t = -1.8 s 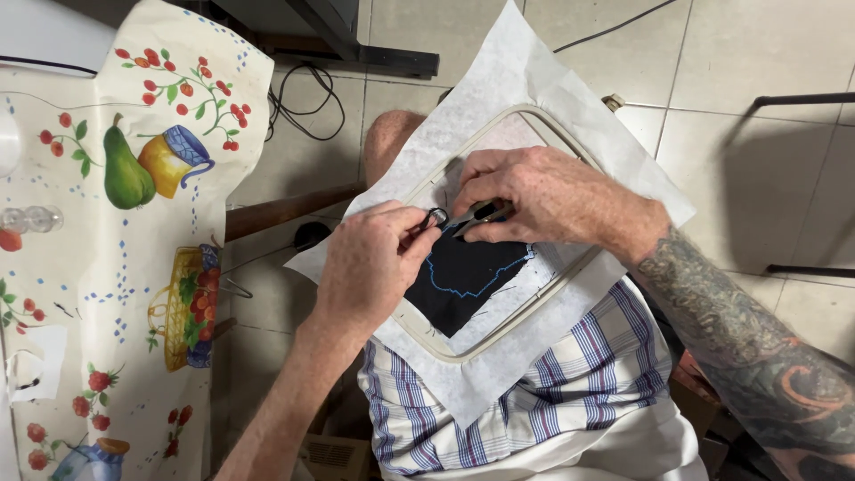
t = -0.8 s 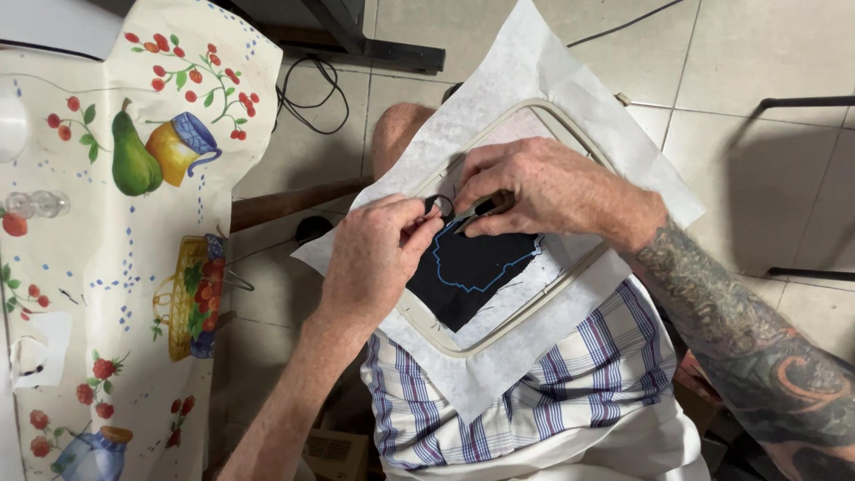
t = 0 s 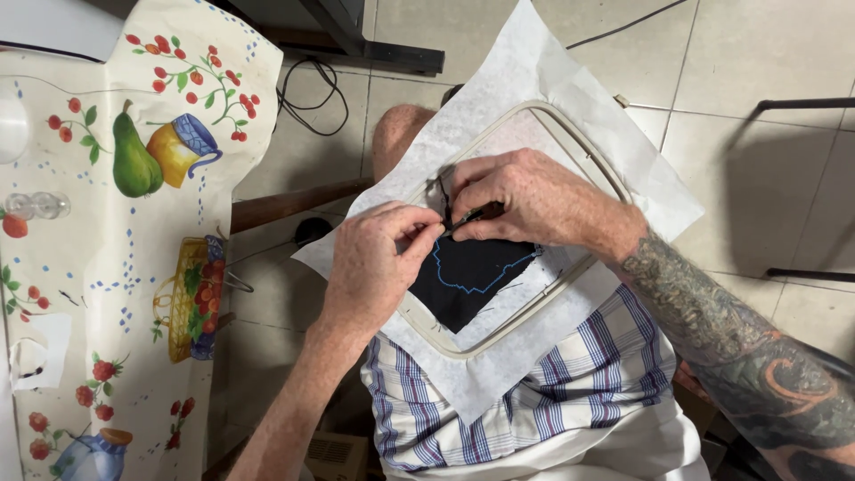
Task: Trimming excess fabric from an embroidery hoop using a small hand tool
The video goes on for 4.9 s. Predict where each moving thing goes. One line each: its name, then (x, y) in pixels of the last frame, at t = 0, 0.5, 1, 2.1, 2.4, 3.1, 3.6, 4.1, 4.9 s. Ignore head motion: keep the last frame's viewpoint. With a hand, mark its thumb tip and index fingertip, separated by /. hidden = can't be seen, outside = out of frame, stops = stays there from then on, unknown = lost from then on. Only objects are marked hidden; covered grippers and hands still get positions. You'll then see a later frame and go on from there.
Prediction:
embroidery hoop with white backing and black patch: (493, 232) (493, 234) (494, 234) (497, 234) (497, 234) (490, 237) (490, 244) (490, 218) (606, 126)
small dark thread snips: (476, 215) (480, 216) (473, 215) (471, 214) (466, 218) (533, 198) (655, 267) hidden hidden
left hand: (443, 227)/(442, 221) (425, 225)/(447, 215) (427, 237)/(432, 228) (436, 237)/(435, 231) (434, 236)/(435, 231) (421, 253)/(419, 222) (318, 204)/(346, 175) (413, 240)/(376, 241) (490, 296)/(422, 266)
right hand: (456, 241)/(439, 225) (463, 245)/(453, 225) (457, 242)/(449, 221) (455, 242)/(447, 224) (447, 247)/(439, 233) (510, 221)/(502, 187) (595, 252)/(594, 257) (561, 204)/(574, 187) (769, 166)/(707, 152)

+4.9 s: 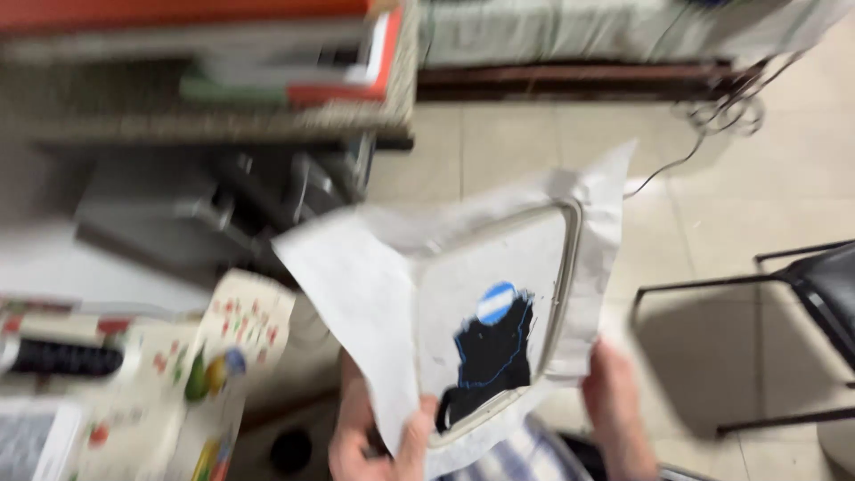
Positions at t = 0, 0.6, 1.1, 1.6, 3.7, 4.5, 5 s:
embroidery hoop with white backing and black patch: (492, 321) (480, 244) (429, 253) (433, 279) (529, 309) hidden hidden
left hand: (428, 404)/(396, 394) (425, 325)/(380, 331) unknown
right hand: (594, 336)/(568, 330) (584, 347)/(571, 329) (556, 331)/(531, 312) (528, 344)/(511, 330) (618, 284)/(629, 231) (645, 302)/(718, 292) (721, 289)/(781, 257)

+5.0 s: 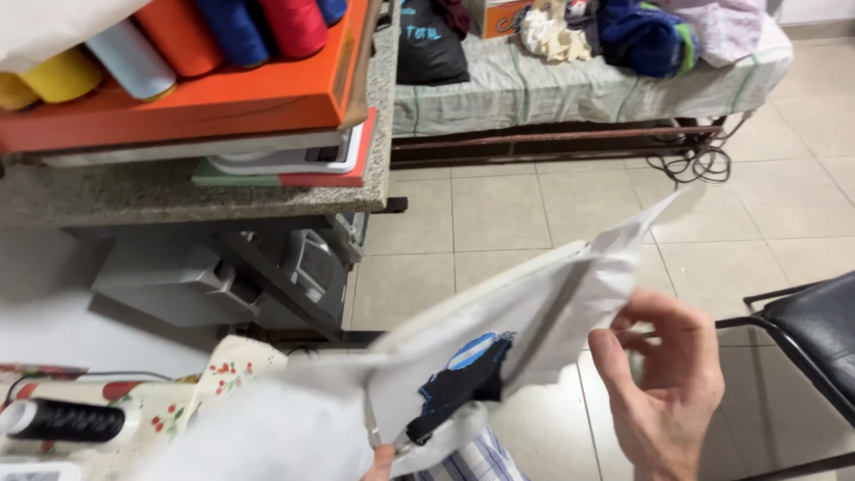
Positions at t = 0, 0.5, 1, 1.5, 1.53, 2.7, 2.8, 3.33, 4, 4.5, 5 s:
embroidery hoop with white backing and black patch: hidden (456, 382) outside (395, 476) (395, 476) (429, 480) stops
right hand: (598, 334)/(637, 304) (541, 389)/(544, 363) outside (380, 446)/(371, 419) (390, 438)/(379, 409) (415, 445)/(397, 436) (415, 450)/(398, 440) (404, 446)/(397, 443) (411, 449)/(401, 441) (404, 449)/(397, 441) (402, 451)/(398, 447)

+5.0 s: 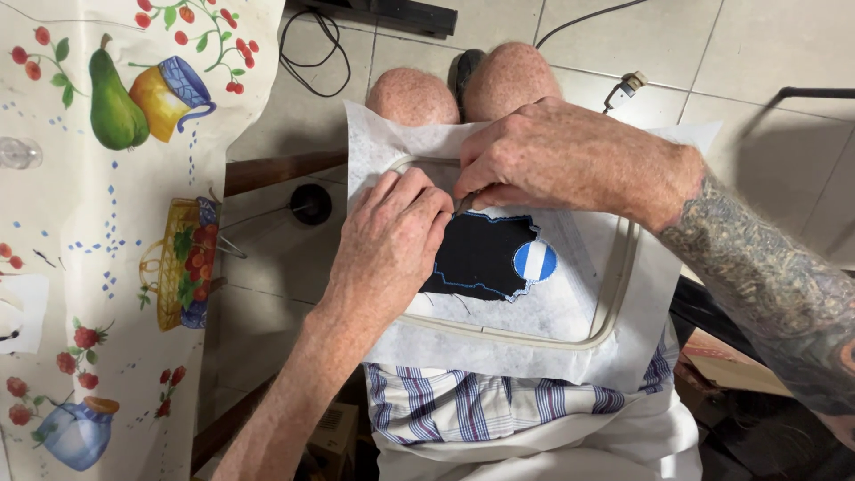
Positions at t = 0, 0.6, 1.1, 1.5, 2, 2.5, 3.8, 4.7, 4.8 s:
small dark thread snips: (469, 200) (467, 201) (477, 202) (475, 203) (468, 210) (490, 225) (470, 227) (572, 150) (595, 157)
left hand: (443, 212)/(444, 215) (441, 212)/(441, 216) (439, 218)/(439, 216) (442, 213)/(440, 215) (439, 212)/(435, 218) (438, 209)/(434, 215) (438, 204)/(435, 210) (417, 222)/(432, 222) (427, 212)/(438, 213)
right hand: (476, 211)/(470, 201) (476, 210)/(468, 202) (486, 217)/(469, 195) (480, 215)/(464, 198) (471, 218)/(458, 203) (477, 240)/(467, 205) (464, 231)/(459, 210) (557, 174)/(549, 140) (574, 182)/(572, 147)

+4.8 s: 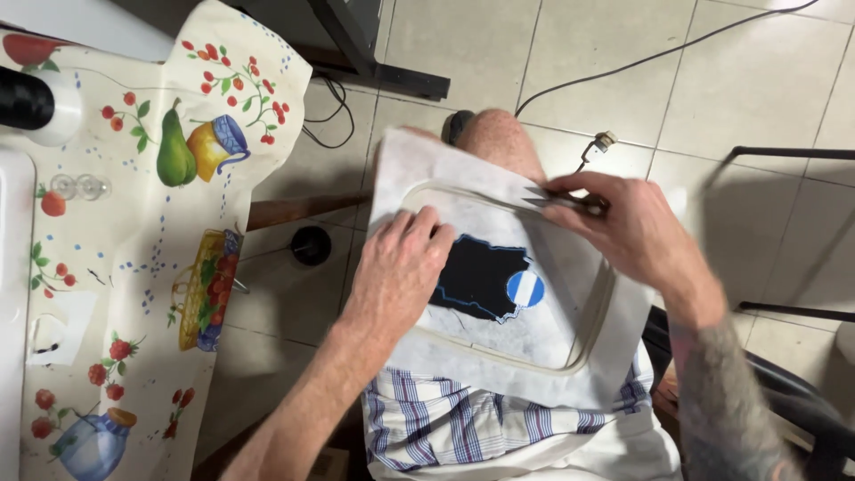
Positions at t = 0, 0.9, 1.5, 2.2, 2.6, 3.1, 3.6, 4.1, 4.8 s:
small dark thread snips: (565, 200) (546, 212) (538, 210) (543, 208) (530, 208) (529, 221) (536, 230) (533, 233) (539, 224)
left hand: (428, 245)/(438, 245) (494, 209)/(496, 206) (490, 209)/(491, 216) (495, 210)/(489, 213) (491, 208)/(488, 213) (493, 207)/(483, 211) (492, 231)/(486, 212) (495, 203)/(482, 211) (488, 200)/(475, 214)
right hand: (549, 219)/(547, 192) (546, 233)/(529, 199) (530, 221)/(515, 205) (533, 223)/(519, 202) (524, 217)/(509, 206) (527, 229)/(516, 211) (524, 240)/(523, 215) (515, 237)/(516, 214) (530, 239)/(529, 210)

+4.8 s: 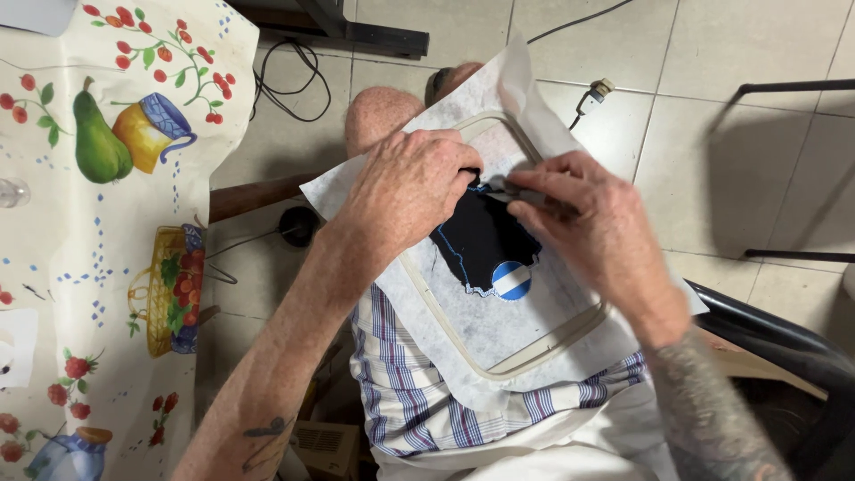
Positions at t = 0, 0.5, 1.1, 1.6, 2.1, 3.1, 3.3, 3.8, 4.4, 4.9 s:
small dark thread snips: (526, 195) (513, 180) (516, 186) (512, 201) (517, 198) (513, 189) (509, 183) stops
left hand: (469, 171)/(455, 188) (470, 169)/(477, 174) (471, 168)/(477, 175) (469, 156)/(482, 168) (472, 156)/(485, 166) (441, 177)/(454, 177) (466, 175)/(470, 167) (453, 172)/(484, 167) (448, 164)/(483, 159) (443, 167)/(481, 166)
right hand: (518, 213)/(515, 180) (502, 193)/(486, 174) (504, 201)/(491, 177) (493, 210)/(495, 179) (493, 203)/(493, 178) (502, 202)/(502, 168) (496, 196)/(494, 168) (498, 193)/(494, 171) (493, 189)/(485, 170) (505, 198)/(494, 161)

